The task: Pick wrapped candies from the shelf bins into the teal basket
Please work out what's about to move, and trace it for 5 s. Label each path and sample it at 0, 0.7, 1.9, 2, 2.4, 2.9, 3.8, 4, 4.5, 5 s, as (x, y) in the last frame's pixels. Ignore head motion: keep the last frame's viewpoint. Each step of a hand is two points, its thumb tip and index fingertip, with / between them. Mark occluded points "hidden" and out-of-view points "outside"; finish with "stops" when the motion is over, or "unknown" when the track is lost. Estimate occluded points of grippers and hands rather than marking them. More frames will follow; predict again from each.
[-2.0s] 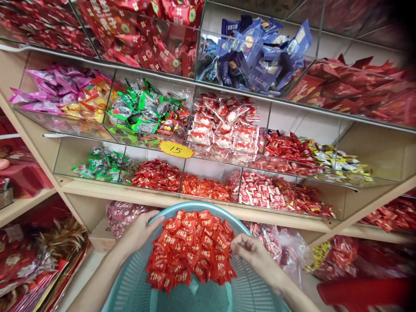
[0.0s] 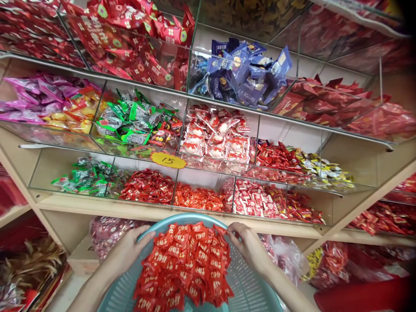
teal plastic basket: (188, 280) (189, 279) (189, 269) (190, 270) (190, 278) (190, 283) (189, 289) stops
red wrapped candy: (222, 231) (214, 227) hidden hidden hidden hidden hidden hidden hidden hidden
red wrapped candy: hidden hidden hidden hidden (218, 195) (218, 231) (212, 227) (211, 228) (208, 229) hidden
right hand: (231, 232)/(230, 238) (223, 224)/(221, 230) (218, 194)/(217, 195) (218, 194)/(218, 196) (220, 194)/(220, 196) (223, 230)/(226, 240) (224, 230)/(221, 236) (223, 231)/(220, 238) (217, 234)/(215, 238) (221, 204)/(220, 208)

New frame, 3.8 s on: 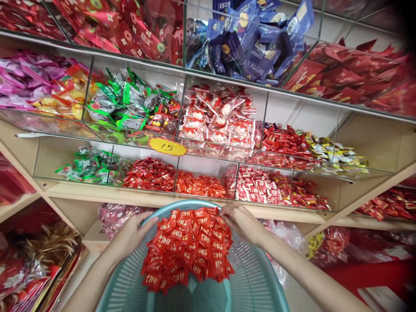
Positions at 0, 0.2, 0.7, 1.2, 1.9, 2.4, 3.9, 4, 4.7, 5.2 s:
teal plastic basket: (192, 269) (192, 270) (192, 269) (193, 267) (193, 256) (192, 259) (194, 251) stops
red wrapped candy: hidden hidden hidden hidden (216, 183) (217, 195) (230, 222) (230, 222) (224, 217) (222, 217)
right hand: (226, 216)/(223, 221) (224, 217)/(221, 223) (219, 219)/(216, 223) (222, 191)/(222, 194) (218, 182)/(217, 186) (227, 194)/(226, 201) (240, 224)/(239, 230) (240, 224)/(239, 230) (231, 214)/(230, 222) (229, 214)/(228, 221)

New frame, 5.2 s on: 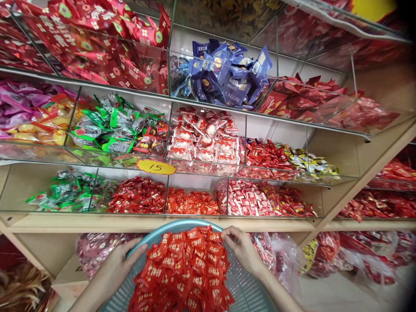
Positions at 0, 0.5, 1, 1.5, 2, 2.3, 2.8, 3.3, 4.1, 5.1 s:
teal plastic basket: (187, 284) (186, 287) (187, 292) (184, 292) (183, 294) (184, 296) (185, 300) (186, 304) (186, 298) (185, 298)
red wrapped candy: hidden hidden hidden (175, 207) (175, 209) (182, 206) (207, 251) (210, 269) (204, 268) (195, 265)
right hand: (223, 232)/(222, 240) (222, 235)/(221, 243) (217, 229)/(219, 233) (172, 206)/(181, 210) (177, 209)/(180, 213) (185, 204)/(186, 210) (210, 250)/(214, 259) (216, 270)/(221, 280) (213, 267)/(210, 273) (202, 262)/(205, 268)

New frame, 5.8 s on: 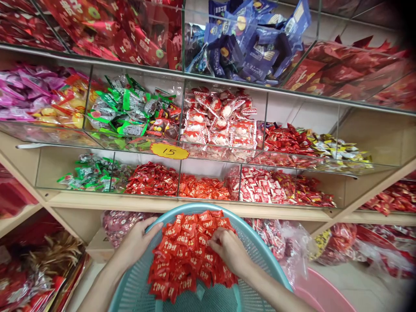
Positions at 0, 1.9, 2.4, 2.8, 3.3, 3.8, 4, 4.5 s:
teal plastic basket: (200, 272) (202, 249) (201, 246) (201, 248) (200, 247) (200, 251) (201, 251) (197, 264)
red wrapped candy: hidden hidden hidden hidden hidden (219, 182) (221, 182) (229, 234)

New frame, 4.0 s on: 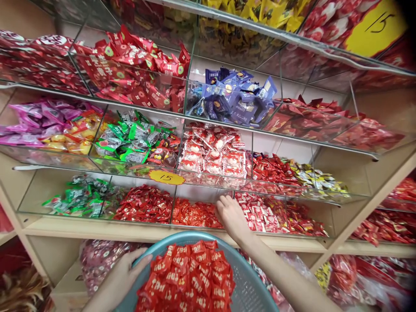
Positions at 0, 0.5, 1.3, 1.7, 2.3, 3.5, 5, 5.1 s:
teal plastic basket: (193, 293) (188, 310) (190, 305) (191, 302) (192, 296) (191, 308) outside outside
red wrapped candy: (216, 209) (224, 270) (211, 270) (210, 274) hidden hidden hidden hidden
red wrapped candy: hidden hidden hidden hidden hidden (218, 217) (217, 263) (217, 263)
right hand: (218, 208)/(218, 211) (228, 265)/(230, 277) (216, 268)/(215, 280) (217, 276)/(214, 285) (213, 229)/(211, 236) (215, 213)/(215, 219) (223, 265)/(222, 271) (221, 265)/(221, 271)

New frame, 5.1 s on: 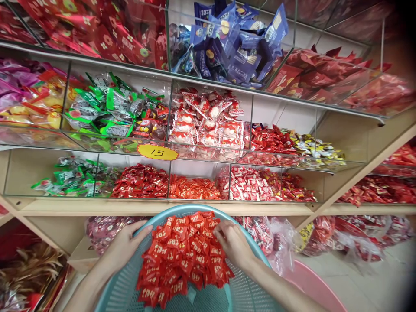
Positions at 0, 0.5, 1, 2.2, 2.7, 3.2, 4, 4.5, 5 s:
teal plastic basket: (187, 273) (189, 267) (191, 258) (190, 261) (189, 265) (190, 264) (190, 264) (191, 263) (189, 258)
red wrapped candy: hidden hidden (203, 189) (206, 187) (199, 220) (194, 214) (181, 213) (186, 215) hidden
right hand: (217, 230)/(217, 235) (217, 232)/(219, 238) (203, 190)/(204, 191) (204, 181)/(203, 184) (206, 213)/(207, 218) (199, 210)/(201, 213) (189, 212)/(188, 217) (195, 214)/(192, 218) (193, 182)/(194, 186)

